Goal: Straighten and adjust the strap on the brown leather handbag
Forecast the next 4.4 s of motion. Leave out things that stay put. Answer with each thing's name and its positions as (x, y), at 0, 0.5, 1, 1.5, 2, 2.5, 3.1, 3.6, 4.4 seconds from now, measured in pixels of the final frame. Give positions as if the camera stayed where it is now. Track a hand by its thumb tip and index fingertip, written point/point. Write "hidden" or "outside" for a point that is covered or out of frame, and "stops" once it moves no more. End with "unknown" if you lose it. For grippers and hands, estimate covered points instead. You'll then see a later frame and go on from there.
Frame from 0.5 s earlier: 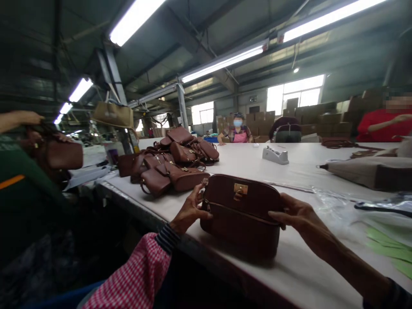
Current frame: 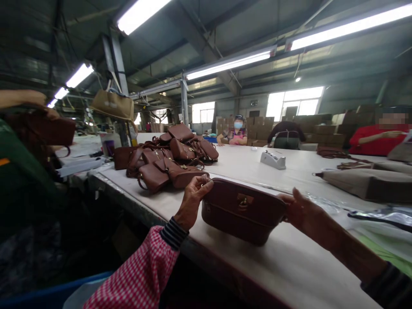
brown leather handbag with strap: (242, 211) (232, 220) (250, 255) (250, 274) (237, 276) (226, 291) (216, 307) outside (221, 307)
left hand: (212, 182)/(209, 180) (212, 178)/(208, 171) (213, 216)/(211, 200) (211, 212)/(204, 198) (207, 192)/(206, 187) (206, 178)/(202, 166) (195, 190)/(192, 188) (200, 168)/(194, 174) (167, 175)/(165, 174)
right hand: (287, 191)/(275, 207) (247, 188)/(255, 173) (284, 171)/(294, 160) (269, 196)/(259, 185) (268, 188)/(265, 179) (260, 194)/(260, 190) (250, 203)/(256, 204) (242, 174)/(246, 173) (259, 284)/(258, 277)

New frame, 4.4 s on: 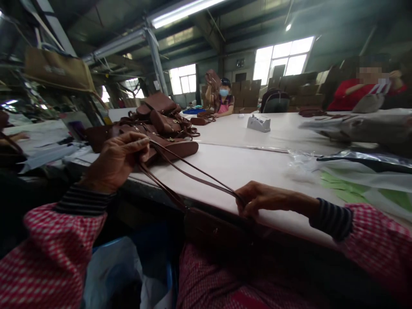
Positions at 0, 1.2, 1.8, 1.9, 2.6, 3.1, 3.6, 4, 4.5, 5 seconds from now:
brown leather handbag with strap: (216, 233) (245, 223) (243, 228) (243, 231) (249, 246) (254, 249) (253, 247) (252, 242) stops
left hand: (149, 142)/(147, 141) (174, 147)/(167, 150) (188, 156)/(186, 157) (187, 160)/(187, 160) (184, 164)/(185, 162) (183, 163)/(185, 162) (193, 165)/(190, 162) (262, 191)/(262, 182) (257, 191)/(258, 191) (265, 202)/(260, 200)
right hand: (245, 215)/(245, 212) (264, 153)/(267, 154) (281, 179)/(278, 175) (282, 180)/(277, 176) (281, 190)/(273, 182) (276, 194)/(270, 183) (264, 194)/(259, 185) (263, 201)/(260, 182) (264, 201)/(260, 195) (264, 202)/(258, 195)

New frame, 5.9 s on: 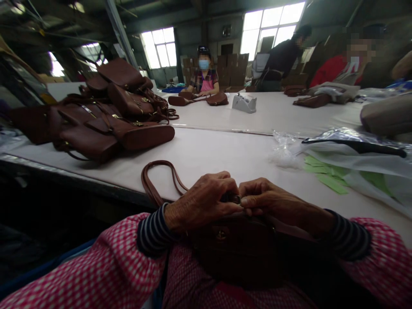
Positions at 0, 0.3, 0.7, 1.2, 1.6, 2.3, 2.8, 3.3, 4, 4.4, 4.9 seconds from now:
brown leather handbag with strap: (233, 251) (235, 251) (233, 253) (235, 255) (235, 256) (230, 276) (208, 272) (201, 267) (207, 259) (213, 266) (216, 256)
left hand: (241, 209)/(239, 200) (247, 213)/(247, 202) (240, 210)/(239, 203) (229, 215)/(228, 208) (159, 189)/(157, 198) (243, 220)/(233, 215) (216, 191)/(209, 199) (208, 185)/(200, 189) (206, 191)/(211, 182) (208, 180)/(218, 178) (228, 179)/(223, 173)
right hand: (241, 206)/(247, 210) (241, 206)/(234, 193) (239, 206)/(237, 210) (244, 215)/(247, 220) (257, 199)/(263, 206) (226, 196)/(233, 201) (210, 194)/(223, 208) (202, 180)/(219, 193) (218, 173)/(229, 188) (222, 175)/(224, 186) (228, 169)/(233, 181)

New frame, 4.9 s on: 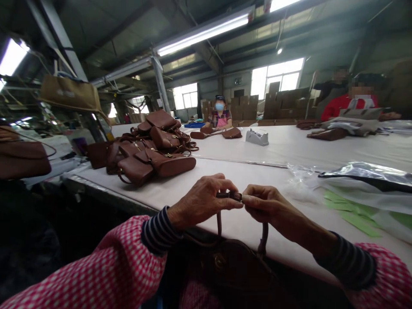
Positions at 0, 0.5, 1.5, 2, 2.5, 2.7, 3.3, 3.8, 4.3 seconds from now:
brown leather handbag with strap: (237, 273) (237, 278) outside (233, 295) (234, 282) (235, 280) (239, 276) (235, 275) (228, 283)
left hand: (244, 206)/(240, 200) (251, 210)/(242, 202) (259, 218)/(246, 207) (242, 200)/(239, 193) (241, 203)/(230, 198) (242, 201)/(237, 197) (235, 204)/(232, 209) (227, 212)/(223, 220) (225, 220)/(223, 205)
right hand: (244, 197)/(249, 207) (245, 200)/(242, 201) (251, 212)/(261, 208) unknown

